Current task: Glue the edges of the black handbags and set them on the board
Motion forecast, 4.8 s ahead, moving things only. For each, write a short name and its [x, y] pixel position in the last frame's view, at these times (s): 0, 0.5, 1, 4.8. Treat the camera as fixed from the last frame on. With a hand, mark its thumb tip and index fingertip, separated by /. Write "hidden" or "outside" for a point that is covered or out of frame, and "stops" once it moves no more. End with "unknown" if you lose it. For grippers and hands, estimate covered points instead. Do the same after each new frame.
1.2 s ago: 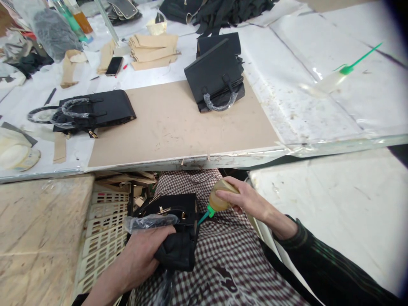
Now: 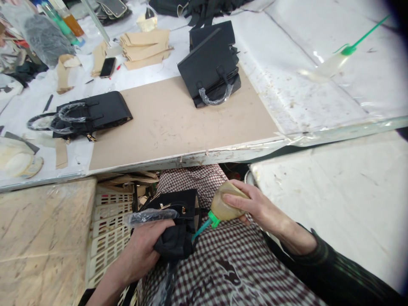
black handbag with plastic-wrapped handles: [171, 223] [171, 221] [172, 219] [152, 197]
yellowish glue bottle with green nozzle: [228, 202] [227, 195] [231, 194] [223, 189]
left hand: [163, 237]/[177, 231] [164, 235]/[177, 231] [163, 234]/[177, 228] [133, 200]/[150, 197]
right hand: [223, 195]/[222, 197] [221, 190]/[223, 188] [225, 190]/[227, 183] [232, 170]/[201, 177]

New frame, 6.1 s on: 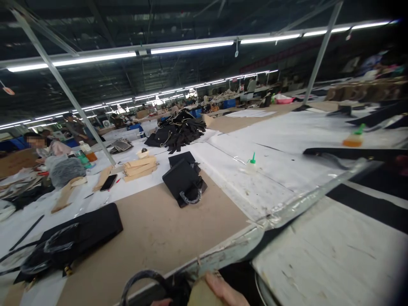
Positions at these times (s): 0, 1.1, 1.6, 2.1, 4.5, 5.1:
yellowish glue bottle with green nozzle: hidden [211, 302] [228, 292] outside outside outside

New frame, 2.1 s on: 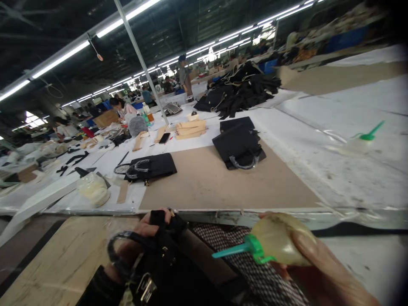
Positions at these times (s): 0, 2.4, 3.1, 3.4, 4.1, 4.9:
black handbag with plastic-wrapped handles: [182, 274] [202, 295] [203, 293] [199, 283] [205, 273] [205, 275]
yellowish glue bottle with green nozzle: [280, 240] [280, 248] [267, 262] [285, 253] [264, 233] [269, 252]
left hand: [167, 232]/[167, 225] [185, 239]/[177, 234] [187, 238]/[181, 232] [188, 232]/[187, 225] [202, 230]/[206, 223] [203, 231]/[207, 225]
right hand: [288, 229]/[266, 218] [283, 244]/[272, 229] [262, 265]/[270, 237] [284, 253]/[285, 233] [258, 238]/[261, 219] [261, 255]/[260, 235]

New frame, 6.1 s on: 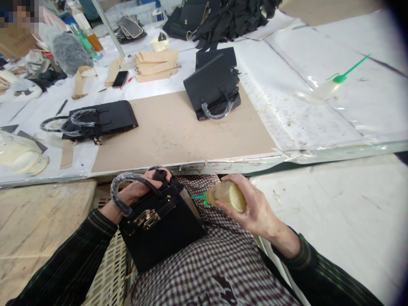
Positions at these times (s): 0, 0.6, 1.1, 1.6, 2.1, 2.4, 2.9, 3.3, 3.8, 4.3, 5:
black handbag with plastic-wrapped handles: [162, 225] [160, 230] [161, 221] [163, 233] stops
yellowish glue bottle with green nozzle: [226, 196] [227, 201] [233, 194] [222, 193] [222, 193] [225, 197] [225, 199] [226, 207] [230, 218] [230, 213] [231, 213]
left hand: [164, 188]/[168, 181] [161, 193]/[164, 184] [158, 210]/[157, 207] [160, 242]/[169, 240] [161, 241]/[168, 241] [161, 241]/[168, 241] [156, 253]/[168, 252] [157, 250]/[168, 250] [160, 247]/[167, 247] stops
right hand: [217, 202]/[222, 181] [220, 202]/[224, 191] [225, 195]/[231, 182] [215, 195]/[218, 183] [218, 194]/[220, 184] [220, 194]/[222, 188] [217, 196]/[221, 194] [221, 199]/[223, 203] [227, 210]/[223, 212] [224, 206]/[224, 208] [226, 205]/[226, 209]

